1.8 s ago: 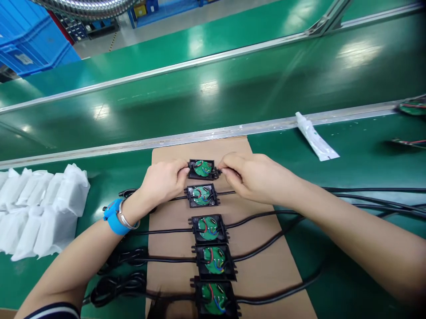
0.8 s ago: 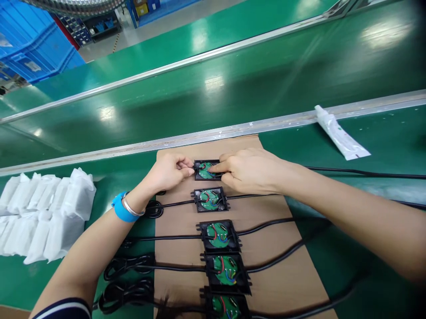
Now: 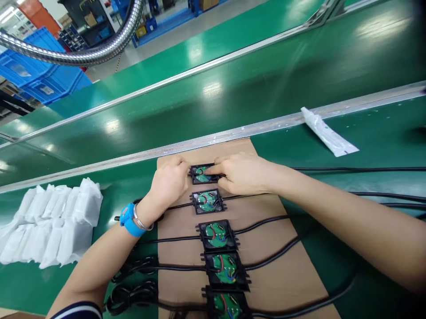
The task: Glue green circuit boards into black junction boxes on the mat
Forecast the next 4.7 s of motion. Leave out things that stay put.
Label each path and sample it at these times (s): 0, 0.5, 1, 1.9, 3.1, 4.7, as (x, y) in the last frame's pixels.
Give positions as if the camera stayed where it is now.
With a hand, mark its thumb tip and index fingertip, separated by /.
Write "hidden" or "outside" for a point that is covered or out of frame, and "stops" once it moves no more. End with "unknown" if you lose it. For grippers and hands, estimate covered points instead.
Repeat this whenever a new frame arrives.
black junction box with green board and cables: (204, 174) (205, 175) (209, 175) (195, 178) (203, 181) hidden
bunch of wired junction boxes: (219, 251) (219, 251) (219, 251) (219, 251) (229, 275) (145, 133)
left hand: (187, 170)/(190, 171) (201, 185)/(205, 185) (199, 185)/(212, 176) (188, 178)/(190, 180) (136, 287)/(139, 265) (120, 166)/(117, 159)
right hand: (222, 177)/(206, 173) (221, 175)/(222, 180) (223, 175)/(220, 178) (192, 190)/(196, 177) (313, 270)/(300, 254) (149, 133)/(158, 132)

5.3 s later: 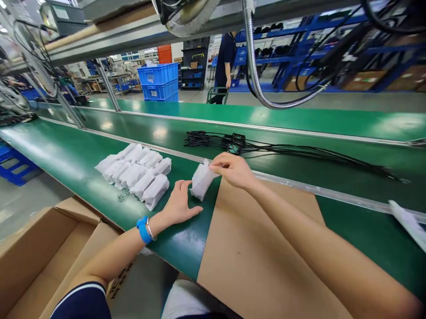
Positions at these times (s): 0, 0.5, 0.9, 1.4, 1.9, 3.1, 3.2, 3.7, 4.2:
white wrapping bag: (203, 180) (222, 185) (239, 189) (197, 189) (203, 186) (211, 162) (201, 170) (207, 188) hidden
white wrapping bag: (156, 191) (156, 191) (169, 200) (161, 190) (181, 168) hidden hidden hidden hidden
white wrapping bag: hidden hidden hidden (143, 189) (143, 189) (160, 190) (157, 192) (154, 199) (157, 195)
left hand: (200, 208)/(192, 183) (203, 214)/(191, 188) (163, 214)/(158, 203) (178, 214)/(166, 190) (181, 200)/(175, 189) (165, 197)/(166, 193) (160, 198)/(154, 188) (167, 207)/(159, 194) (164, 194)/(160, 189)

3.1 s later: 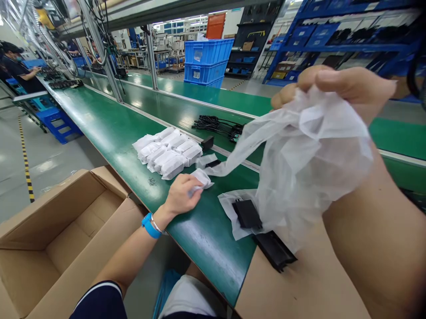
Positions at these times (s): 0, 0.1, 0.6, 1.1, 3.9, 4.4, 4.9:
white wrapping bag: (313, 168) (293, 176) (260, 194) hidden (161, 251) hidden hidden
white wrapping bag: (200, 181) (195, 182) (192, 189) (196, 186) hidden hidden hidden
black junction box shell: (274, 250) (274, 250) (274, 250) (274, 250) (274, 250) (274, 250) (269, 229)
left hand: (201, 189)/(202, 185) (194, 188)/(189, 176) (199, 200)/(192, 184) (201, 186)/(196, 179) (165, 245)/(169, 243) unknown
right hand: (330, 57)/(332, 90) (248, 124)/(263, 125) (199, 181)/(199, 181) unknown

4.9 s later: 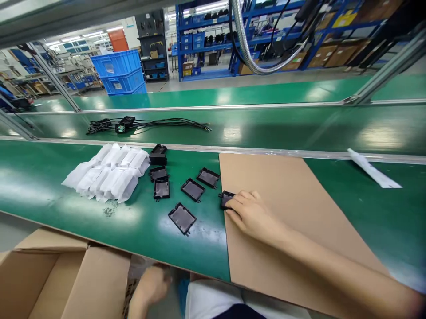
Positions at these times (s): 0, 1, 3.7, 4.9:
black junction box shell: (228, 200) (345, 173) (418, 281) (418, 281)
black junction box shell: (208, 177) (311, 176) hidden hidden
black junction box shell: (192, 190) (293, 176) hidden hidden
black junction box shell: (182, 218) (216, 166) hidden hidden
left hand: (176, 274)/(178, 268) (222, 167)/(224, 168) unknown
right hand: (230, 205)/(227, 206) (315, 172)/(283, 186) unknown

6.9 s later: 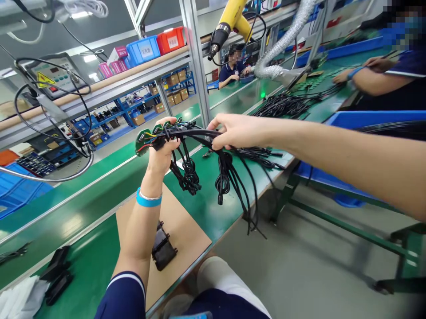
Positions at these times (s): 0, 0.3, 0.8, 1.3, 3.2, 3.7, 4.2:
bundle of black cables with green circuit boards: (186, 142) (189, 147) (189, 147) (187, 149) (182, 130) (141, 133) (103, 197)
left hand: (180, 140)/(175, 124) (187, 131)/(175, 122) (184, 145)/(176, 132) (182, 156)/(175, 133) (174, 173)/(178, 164) (181, 194)/(177, 149) (86, 269)/(107, 236)
right hand: (210, 149)/(210, 139) (209, 160)/(212, 148) (209, 152)/(220, 154) (205, 157)/(214, 159) unknown

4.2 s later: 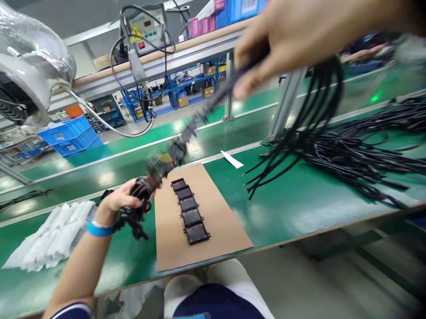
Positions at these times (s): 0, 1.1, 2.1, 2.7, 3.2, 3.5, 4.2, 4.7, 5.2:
bundle of black cables with green circuit boards: (176, 151) (187, 199) stops
round green circuit board with cables: hidden (201, 206) (201, 206) (195, 196) (190, 194) (188, 191) stops
round green circuit board with cables: hidden (205, 221) (205, 221) (205, 221) (205, 221) (204, 219) (193, 207) (191, 204) (191, 204)
round green circuit board with cables: hidden (209, 235) (209, 235) (209, 235) (209, 235) (209, 235) (209, 235) (212, 235) (201, 226)
left hand: (145, 207)/(160, 189) (153, 200)/(147, 205) (175, 191)/(180, 186) (178, 199)/(178, 202) (175, 201)/(173, 204) (183, 220)/(182, 220) (173, 212)/(172, 214) (187, 239)/(188, 240) (177, 225)/(177, 234)
right hand: (226, 51)/(243, 84) (195, 188)/(193, 178) (201, 180)/(200, 184) (199, 202)/(200, 195) (205, 192)/(206, 193) (201, 215)/(205, 211) (206, 198)/(209, 204) (208, 229)/(210, 226) (207, 219)/(208, 212)

